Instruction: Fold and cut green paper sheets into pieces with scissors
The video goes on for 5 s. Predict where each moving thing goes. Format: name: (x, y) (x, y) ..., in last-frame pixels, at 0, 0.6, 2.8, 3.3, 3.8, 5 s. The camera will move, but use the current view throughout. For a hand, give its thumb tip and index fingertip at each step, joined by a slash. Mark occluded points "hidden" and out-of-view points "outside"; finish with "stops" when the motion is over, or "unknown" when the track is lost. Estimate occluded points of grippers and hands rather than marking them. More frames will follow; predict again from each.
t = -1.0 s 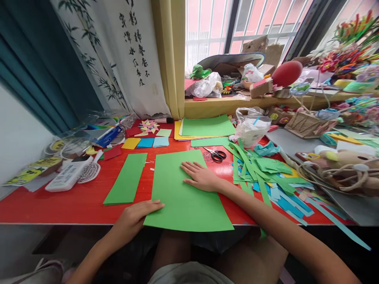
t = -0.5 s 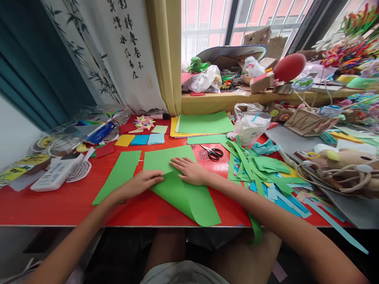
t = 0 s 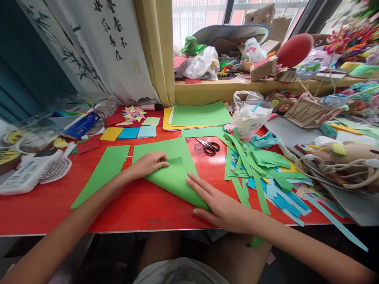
large green paper sheet: (172, 172) (176, 169) (180, 171) (180, 171) (178, 164) (174, 167)
left hand: (170, 163)/(166, 164) (179, 158)/(174, 160) (181, 154)/(178, 154) (181, 153)/(178, 152) (207, 221)/(210, 194) (148, 161)/(149, 149)
right hand: (196, 208)/(186, 179) (203, 230)/(192, 208) unknown

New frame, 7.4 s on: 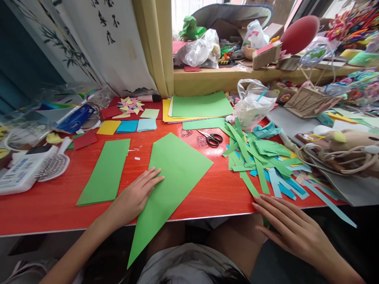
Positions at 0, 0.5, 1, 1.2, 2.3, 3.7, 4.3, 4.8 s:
large green paper sheet: (169, 180) (169, 180) (168, 179) (171, 177) (175, 190) (190, 187) (186, 189) (184, 189)
black-handled scissors: (211, 138) (211, 138) (211, 138) (211, 138) (200, 137) (184, 136) (182, 137) (180, 137)
long green paper strip: (253, 189) (254, 190) (268, 158) (274, 147) (279, 149) stops
left hand: (152, 189)/(163, 178) (152, 189)/(164, 178) (153, 185)/(159, 171) (144, 183)/(157, 173) (170, 158)/(174, 152) (132, 227)/(138, 209) (118, 241)/(123, 227) (143, 197)/(140, 200)
right hand: (261, 219)/(256, 204) (292, 227)/(273, 209) unknown

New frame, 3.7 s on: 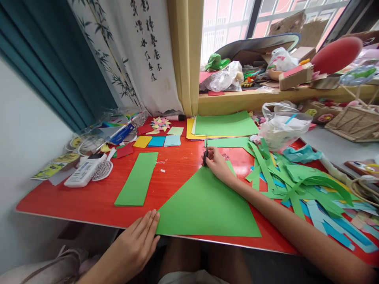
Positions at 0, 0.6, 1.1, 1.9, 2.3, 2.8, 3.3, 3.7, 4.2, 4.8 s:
large green paper sheet: (210, 205) (206, 207) (204, 207) (181, 154) (174, 140) (165, 121) (173, 113) (174, 112) (174, 114) (175, 116)
black-handled scissors: (206, 154) (204, 155) (203, 154) (215, 151) (206, 163) (203, 177) stops
left hand: (155, 234)/(160, 218) (143, 245)/(147, 233) (166, 207)/(162, 209) (170, 142)/(171, 143) (154, 133)/(157, 136) (139, 125)/(143, 130) (142, 126)/(147, 130) stops
right hand: (205, 157)/(204, 150) (204, 158)/(203, 150) (202, 157)/(202, 152) (212, 154)/(209, 147) (204, 165)/(200, 162) (196, 184)/(192, 174) (200, 179)/(192, 173) stops

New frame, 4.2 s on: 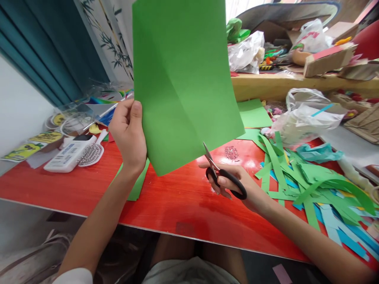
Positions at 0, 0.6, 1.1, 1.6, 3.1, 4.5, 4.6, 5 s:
large green paper sheet: (185, 87) (185, 91) (185, 92) (185, 95) (197, 97) (207, 102) (208, 102) (211, 104)
left hand: (138, 102)/(144, 106) (139, 102)/(145, 108) (137, 102)/(143, 107) (139, 101)/(145, 107) (153, 108)/(156, 114) (158, 113)/(163, 117) stops
right hand: (214, 177)/(200, 166) (214, 179)/(200, 167) (211, 179)/(201, 169) (208, 181)/(201, 173) (210, 181)/(205, 175) (211, 182)/(219, 187) (212, 180)/(220, 187) (211, 182)/(222, 190)

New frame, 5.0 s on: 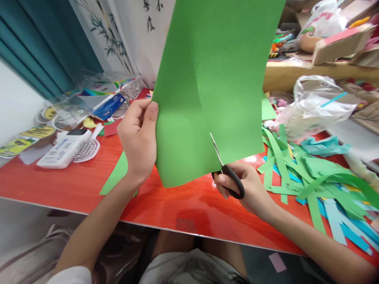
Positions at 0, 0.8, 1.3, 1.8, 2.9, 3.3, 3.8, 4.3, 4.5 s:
large green paper sheet: (213, 92) (219, 95) (220, 98) (220, 100) (222, 103) (225, 104) (220, 122) (220, 126) (221, 126)
black-handled scissors: (224, 168) (227, 168) (228, 167) (227, 168) (227, 167) (231, 166) (232, 163) stops
left hand: (156, 103)/(161, 108) (157, 105)/(163, 110) (160, 107)/(165, 111) (161, 108)/(166, 112) (167, 109)/(172, 112) (171, 112)/(174, 117) (176, 115)/(177, 120) (179, 117)/(179, 121) (178, 117)/(181, 122)
right hand: (213, 178)/(224, 186) (216, 179)/(228, 192) (217, 177)/(228, 195) (217, 177)/(229, 195) (215, 175)/(230, 196) (218, 179)/(232, 186) (217, 177)/(238, 183) (219, 174)/(240, 183) (220, 175)/(224, 177)

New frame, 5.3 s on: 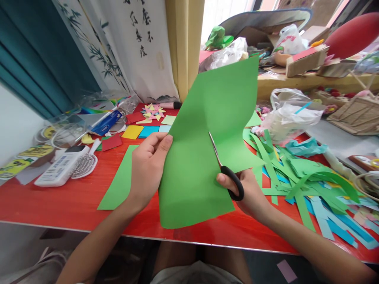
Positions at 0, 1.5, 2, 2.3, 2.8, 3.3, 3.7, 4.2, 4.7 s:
large green paper sheet: (207, 144) (205, 160) (207, 164) (208, 168) (210, 171) (212, 175) (212, 177) (214, 179) (218, 184)
black-handled scissors: (223, 168) (227, 167) (230, 165) (232, 164) (235, 162) (238, 160) (239, 160) (241, 158) (243, 156)
left hand: (173, 138)/(175, 140) (179, 143)/(181, 144) (184, 146)/(185, 148) (186, 149)/(187, 155) (189, 153)/(190, 158) (192, 157)/(191, 162) (192, 158)/(191, 162) (194, 161)/(194, 165) (197, 164)/(197, 170)
right hand: (210, 178)/(240, 188) (214, 180)/(233, 187) (218, 176)/(225, 182) (222, 173)/(233, 183) (225, 170)/(234, 181) (229, 168)/(240, 179) (229, 167)/(240, 179) (231, 165)/(241, 177) (232, 163)/(246, 176)

